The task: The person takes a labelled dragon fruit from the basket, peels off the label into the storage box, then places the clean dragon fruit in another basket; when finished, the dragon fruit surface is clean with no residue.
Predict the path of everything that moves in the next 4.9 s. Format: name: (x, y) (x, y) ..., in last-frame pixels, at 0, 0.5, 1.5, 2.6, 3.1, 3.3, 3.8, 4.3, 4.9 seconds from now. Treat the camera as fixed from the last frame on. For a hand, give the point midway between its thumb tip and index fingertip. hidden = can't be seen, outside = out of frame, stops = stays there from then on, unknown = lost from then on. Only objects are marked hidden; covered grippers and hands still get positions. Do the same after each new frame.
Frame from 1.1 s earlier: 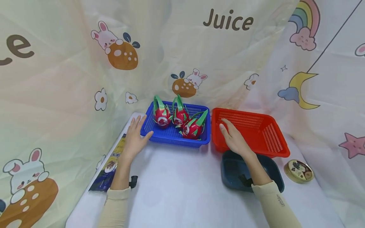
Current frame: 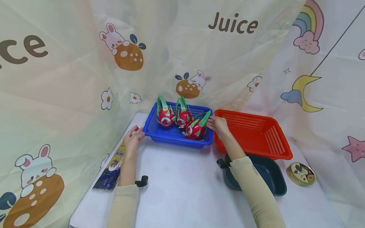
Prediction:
red dragon fruit with green leaves: (195, 130) (194, 129) (197, 126) (203, 146) (201, 159) (201, 162) (200, 169) stops
round red and white label: (189, 130) (188, 129) (190, 127) (199, 150) (199, 164) (199, 168) (201, 174) stops
left hand: (140, 130) (142, 130) (142, 130) (142, 131) (142, 131) (142, 131) (143, 131) (151, 136) (183, 144)
right hand: (213, 117) (207, 116) (212, 109) (215, 123) (211, 135) (209, 140) (207, 146) (215, 147) (214, 161)

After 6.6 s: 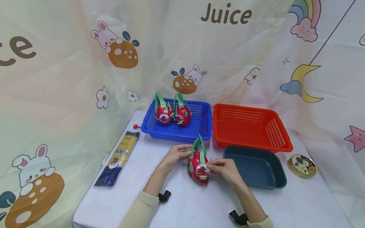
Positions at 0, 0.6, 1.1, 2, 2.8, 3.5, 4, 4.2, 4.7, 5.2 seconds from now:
round red and white label: (203, 171) (203, 169) (204, 168) (212, 162) (228, 156) (231, 161) stops
right hand: (209, 166) (207, 165) (208, 164) (218, 158) (232, 153) (237, 156) (238, 157) (239, 158) (237, 157) (241, 154)

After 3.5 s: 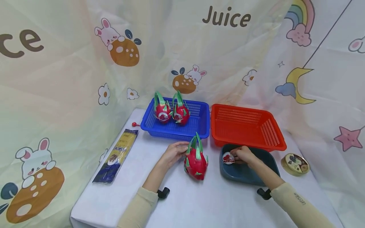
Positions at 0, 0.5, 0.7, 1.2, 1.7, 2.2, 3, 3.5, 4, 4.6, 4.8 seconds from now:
red dragon fruit with green leaves: (196, 163) (196, 162) (196, 163) (196, 163) (196, 163) (196, 163) (195, 163) (195, 163) (196, 163) (215, 140) (220, 130)
left hand: (189, 146) (189, 146) (189, 146) (189, 146) (189, 146) (188, 146) (188, 146) (188, 146) (189, 144) (197, 142) (201, 142)
right hand: (234, 154) (235, 155) (236, 156) (234, 155) (237, 152) (235, 151) (206, 145) (202, 146) (202, 146) (225, 123) (232, 112)

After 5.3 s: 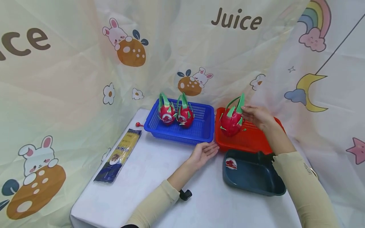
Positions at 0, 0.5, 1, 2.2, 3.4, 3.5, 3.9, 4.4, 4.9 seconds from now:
left hand: (214, 144) (216, 143) (215, 145) (204, 146) (173, 138) stops
right hand: (243, 106) (241, 107) (237, 107) (239, 109) (206, 102) (202, 101) (190, 100) (186, 102) (192, 99)

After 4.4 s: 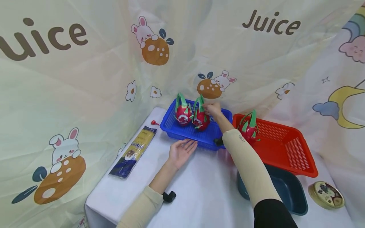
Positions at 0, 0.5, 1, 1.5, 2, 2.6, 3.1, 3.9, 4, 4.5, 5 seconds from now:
red dragon fruit with green leaves: (201, 118) (205, 118) (208, 119) (215, 135) (217, 154) (211, 171) (211, 173) stops
round red and white label: (197, 123) (200, 122) (205, 122) (212, 140) (215, 159) (210, 177) stops
left hand: (188, 140) (188, 140) (189, 139) (189, 140) (189, 140) (189, 140) (191, 140) (207, 149) (209, 150) (211, 153) (209, 153)
right hand: (205, 105) (212, 102) (221, 101) (230, 115) (232, 134) (223, 153) (223, 154) (224, 170) (223, 172) (220, 176) (220, 175)

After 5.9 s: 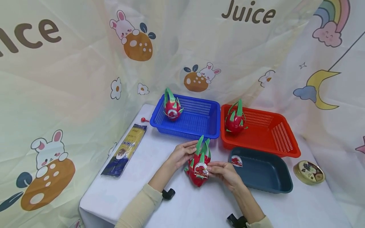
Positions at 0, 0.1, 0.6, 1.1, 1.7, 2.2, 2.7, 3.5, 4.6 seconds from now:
round red and white label: (201, 170) (201, 170) (207, 166) (230, 158) (246, 155) (251, 159) (251, 162) stops
right hand: (209, 167) (209, 167) (216, 162) (239, 154) (254, 150) (259, 154) (259, 159) stops

